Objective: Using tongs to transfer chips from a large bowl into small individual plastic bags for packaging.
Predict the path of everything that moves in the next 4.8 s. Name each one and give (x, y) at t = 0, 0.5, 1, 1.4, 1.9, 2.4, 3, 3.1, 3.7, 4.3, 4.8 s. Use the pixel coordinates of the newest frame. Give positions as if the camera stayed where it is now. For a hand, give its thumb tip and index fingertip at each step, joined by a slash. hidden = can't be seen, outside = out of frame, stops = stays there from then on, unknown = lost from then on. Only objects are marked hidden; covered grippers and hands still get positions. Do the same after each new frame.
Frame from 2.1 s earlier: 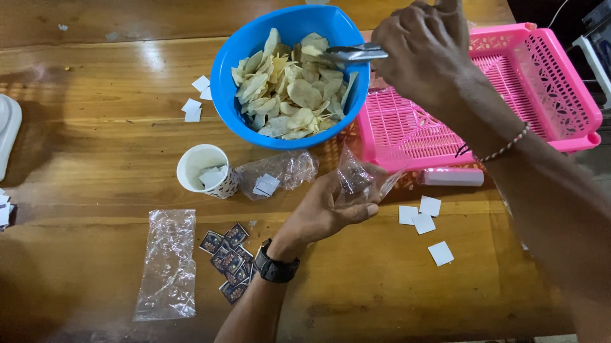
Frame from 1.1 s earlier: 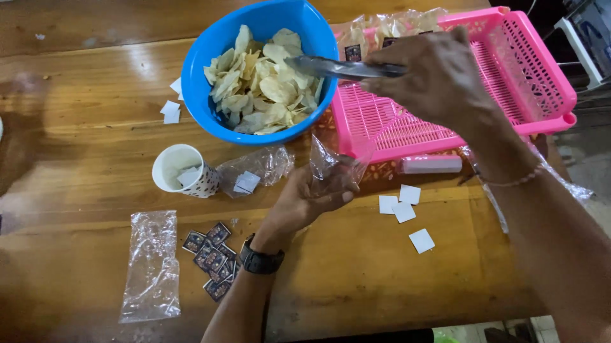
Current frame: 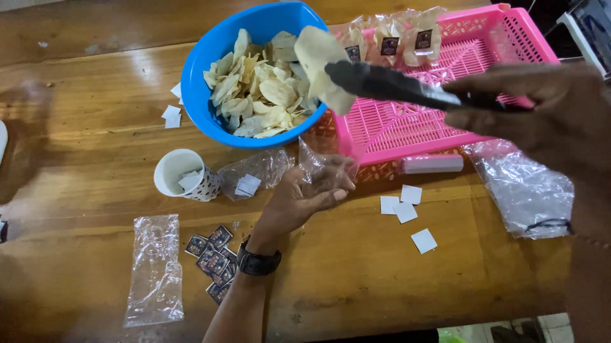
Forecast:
metal tongs: (420, 92) (417, 146) (414, 149) (418, 145) (417, 153) (420, 157) (439, 142) (439, 145) (446, 147) (455, 134) (465, 129)
small clear plastic bag: (327, 167) (327, 168) (320, 170) (318, 171) (315, 172) (313, 173) (324, 177) (325, 177) (329, 173) (327, 167) (326, 168)
large curled chip: (323, 67) (322, 125) (322, 128) (325, 132) (322, 137) (326, 144) (348, 161) (350, 163) (353, 161) (360, 139) (367, 130)
left hand: (347, 194)/(350, 180) (351, 188)/(355, 185) (344, 178)/(349, 173) (334, 171)/(335, 163) (330, 164)/(334, 164) (330, 170)/(335, 155) (340, 188)/(350, 177) (338, 190)/(349, 169) (346, 185)/(360, 170) (338, 170)/(333, 149) (324, 160)/(334, 171)
right hand: (454, 117)/(452, 86) (444, 175)/(437, 134) (443, 181)/(433, 132) (447, 171)/(436, 132) (447, 178)/(429, 139) (453, 186)/(434, 137) (474, 158)/(445, 115) (469, 162)/(439, 122) (480, 158)/(456, 130) (488, 153)/(465, 117) (501, 146)/(478, 109)

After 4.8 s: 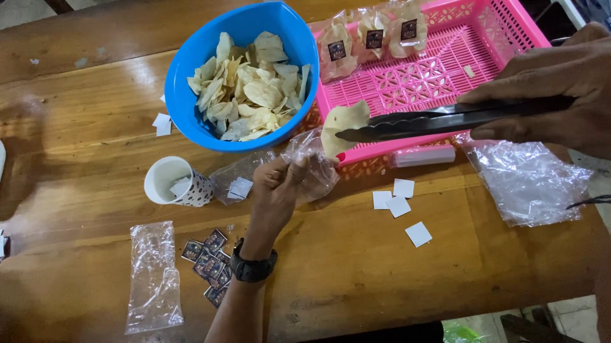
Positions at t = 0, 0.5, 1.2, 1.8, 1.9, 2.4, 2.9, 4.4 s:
metal tongs: (447, 119) (357, 46) (410, 35) (332, 125) (334, 123) (357, 141) (381, 159) (385, 130)
small clear plastic bag: (311, 167) (306, 158) (314, 162) (324, 181) (325, 181) (336, 187) (347, 193) (357, 203)
large curled chip: (343, 128) (279, 37) (279, 73) stops
left hand: (307, 160)/(320, 170) (293, 153)/(298, 181) (306, 159)/(329, 163) (317, 166)/(327, 175) (319, 166)/(330, 172) (327, 193)/(328, 162) (333, 193)/(328, 182) (348, 253)/(351, 154)
right hand: (483, 134)/(459, 98) (383, 69)/(377, 43) (403, 87)/(402, 84) (364, 150)/(361, 134) (364, 148)/(361, 136) (386, 176)/(373, 165) (402, 186)/(384, 175) (377, 180)/(392, 185)

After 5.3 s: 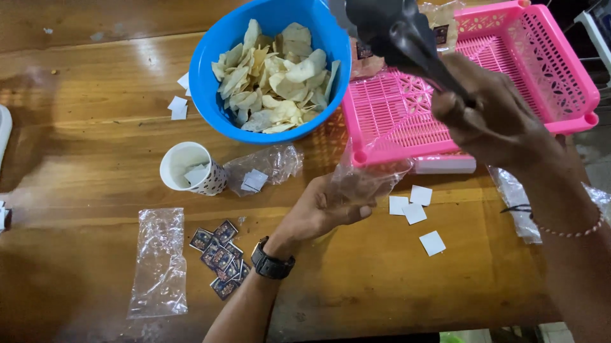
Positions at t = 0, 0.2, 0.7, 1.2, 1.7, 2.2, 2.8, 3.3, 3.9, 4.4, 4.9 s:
metal tongs: (415, 48) (391, 47) (381, 56) (343, 66) (394, 42) (478, 93) (444, 143) (444, 140) (374, 162) (334, 161) (328, 166)
small clear plastic bag: (370, 175) (367, 174) (364, 178) (358, 170) (351, 169) (345, 164) (347, 169) (343, 170) (349, 170) (339, 164) (340, 162)
large curled chip: (307, 67) (307, 67) (307, 67) (308, 65) (314, 40) (372, 89) (346, 161) (334, 183) (339, 178) hidden hidden
left hand: (373, 213)/(384, 186) (368, 213)/(382, 178) (366, 214)/(373, 189) (361, 207)/(369, 191) (360, 203)/(368, 178) (359, 196)/(366, 171) (358, 198)/(369, 168) (360, 195)/(363, 177) (358, 197)/(371, 169) (355, 197)/(370, 171) (355, 199)/(360, 171)
right hand: (441, 105)/(419, 91) (416, 86)/(421, 69) (386, 90)/(409, 38) (360, 81)/(386, 56) (404, 64)/(430, 37) (513, 119)/(512, 96) (470, 164)/(466, 133) (474, 173)/(467, 123) (398, 177)/(385, 148) (376, 160)/(378, 144) (365, 160)/(374, 159)

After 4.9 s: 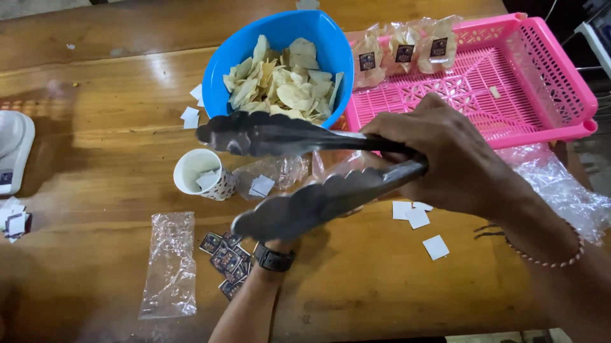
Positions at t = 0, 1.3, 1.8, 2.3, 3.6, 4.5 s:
metal tongs: (329, 170) (297, 69) (290, 67) (361, 60) (362, 62) (492, 96)
broad pale chip: hidden (239, 92) (234, 86) (269, 68) hidden hidden
flat oval chip: hidden hidden hidden hidden (286, 75) (364, 112)
left hand: (357, 203)/(361, 176) (356, 197)/(363, 196) (355, 197)/(361, 193) (359, 196)/(363, 193) (356, 194)/(358, 189) (353, 187)/(356, 187)
right hand: (364, 164)/(373, 163) (329, 66)/(320, 25) (318, 64)/(326, 39) (378, 77)/(390, 50) (382, 77)/(396, 54) (546, 122)/(528, 90)

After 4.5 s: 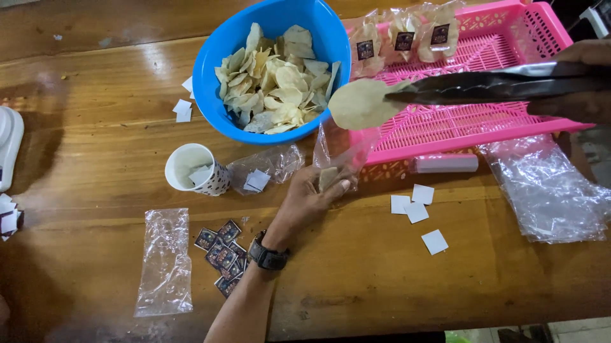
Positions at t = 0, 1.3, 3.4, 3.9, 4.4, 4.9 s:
metal tongs: (496, 86) (448, 91) (363, 137) (361, 123) (375, 132) (362, 177)
small clear plastic bag: (339, 160) (345, 168) (352, 161) (352, 161) (352, 161) (348, 180)
flat oval chip: (363, 104) (341, 174) (354, 166) (354, 166) (354, 166) (341, 184)
left hand: (352, 182)/(355, 182) (359, 192)/(358, 184) unknown
right hand: (553, 112)/(534, 79) (470, 137)/(484, 85) (384, 137)/(379, 127) (384, 144)/(385, 131) (392, 147)/(396, 143) (385, 162)/(381, 153)

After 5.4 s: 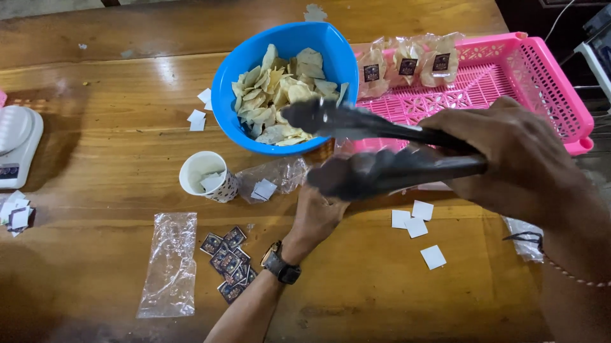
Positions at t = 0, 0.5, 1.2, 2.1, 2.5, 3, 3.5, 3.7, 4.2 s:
metal tongs: (391, 151) (314, 194) (353, 72) (284, 78) (285, 83) (288, 90) (287, 79) (285, 81) (284, 82)
small clear plastic bag: (348, 152) (341, 190) (351, 178) (347, 182) (345, 181) stops
left hand: (365, 201)/(366, 195) (357, 205)/(356, 197) (356, 201)/(345, 206) (355, 199)/(337, 210) (353, 198)/(341, 205) (352, 197)/(341, 203) (352, 198)/(342, 205) (353, 197)/(339, 207) (352, 198)/(333, 210)
right hand: (440, 160)/(422, 148) (371, 185)/(365, 182) (365, 107)/(386, 65) (316, 73)/(278, 42) (323, 77)/(288, 46) (317, 78)/(287, 60) (331, 83)/(294, 55) (313, 93)/(291, 46) (310, 85)/(293, 47)

